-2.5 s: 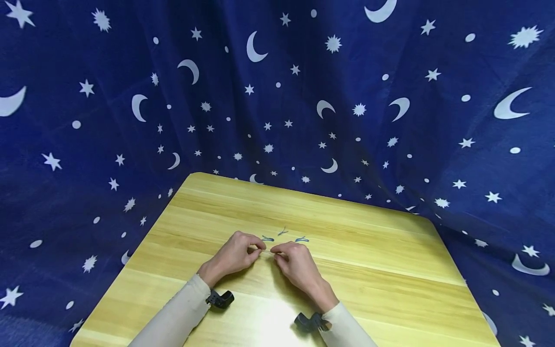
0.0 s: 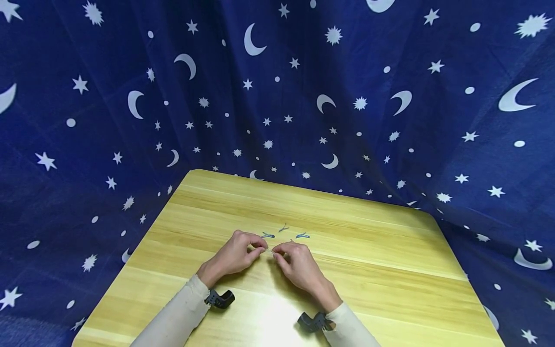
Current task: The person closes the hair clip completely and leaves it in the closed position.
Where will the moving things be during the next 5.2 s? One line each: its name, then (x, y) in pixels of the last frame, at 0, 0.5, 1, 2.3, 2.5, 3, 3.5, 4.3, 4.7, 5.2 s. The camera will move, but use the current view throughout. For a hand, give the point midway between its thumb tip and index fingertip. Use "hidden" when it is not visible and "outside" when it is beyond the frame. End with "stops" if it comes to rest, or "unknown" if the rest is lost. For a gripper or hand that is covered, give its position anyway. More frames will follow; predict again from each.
white snap hair clip: (269, 252) (269, 253) (269, 253) (269, 251) (270, 251) (270, 248) (270, 247) (266, 255) (261, 261) (255, 269)
left hand: (271, 253) (272, 255) (272, 256) (272, 254) (272, 252) (272, 252) (271, 251) (267, 257) (261, 264) (257, 271)
right hand: (277, 257) (278, 258) (278, 260) (279, 258) (279, 256) (280, 255) (279, 252) (275, 260) (270, 268) (264, 274)

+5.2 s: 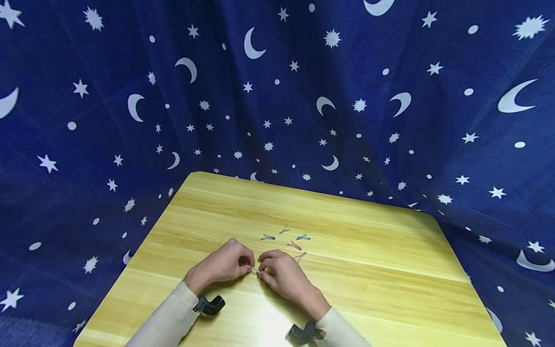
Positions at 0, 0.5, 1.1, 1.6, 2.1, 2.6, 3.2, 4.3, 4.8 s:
left hand: (257, 272) (253, 279) (257, 269) (274, 260) (292, 260) (306, 259) (303, 263) (301, 252) (304, 250)
right hand: (265, 276) (263, 282) (270, 267) (299, 250) (311, 252) (310, 255) (310, 259) (307, 254) (309, 252)

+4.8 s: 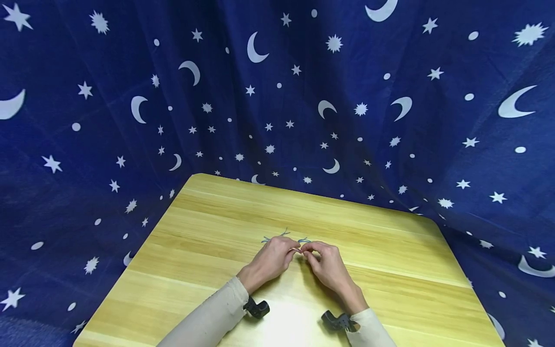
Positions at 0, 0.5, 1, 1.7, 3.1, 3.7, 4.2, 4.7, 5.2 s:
pink snap hair clip: (299, 251) (298, 251) (297, 251) (295, 254) (293, 257) (290, 265) (283, 275) stops
left hand: (305, 253) (302, 253) (300, 252) (301, 255) (296, 258) (291, 268) (287, 277) (286, 276) (285, 265)
right hand: (309, 255) (307, 255) (304, 255) (303, 259) (299, 262) (298, 268) (292, 280) (292, 282) (294, 271)

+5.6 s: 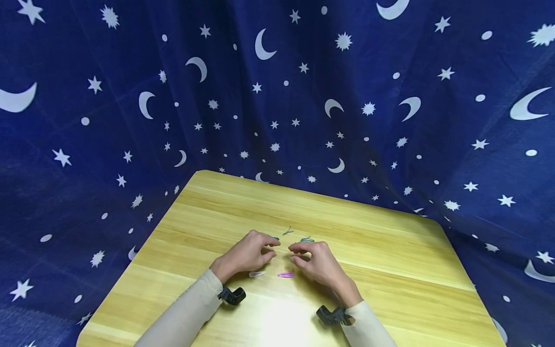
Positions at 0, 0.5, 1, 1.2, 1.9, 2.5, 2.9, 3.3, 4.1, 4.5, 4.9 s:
left hand: (284, 253) (279, 241) (276, 236) (275, 235) (273, 232) (273, 235) (275, 236) (276, 239) (278, 240) (277, 236) (277, 234)
right hand: (296, 258) (295, 247) (292, 242) (290, 240) (284, 239) stops

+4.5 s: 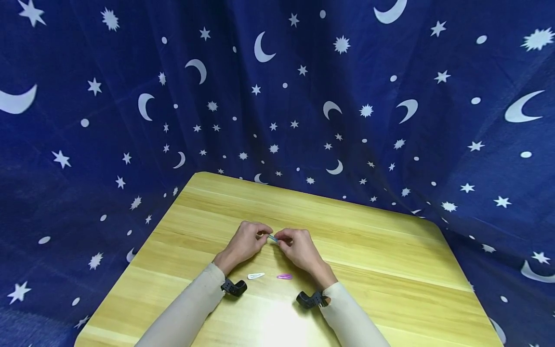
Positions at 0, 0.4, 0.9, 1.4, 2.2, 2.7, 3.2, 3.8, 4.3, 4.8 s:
blue snap hair clip: (272, 238) (273, 237) (275, 236) (277, 238) (275, 238) (273, 240) (270, 245) (263, 254) stops
left hand: (276, 237) (276, 236) (278, 236) (280, 238) (278, 237) (276, 240) (272, 247) (265, 255) stops
right hand: (281, 243) (281, 241) (283, 239) (284, 242) (282, 242) (281, 243) (278, 247) (270, 255) stops

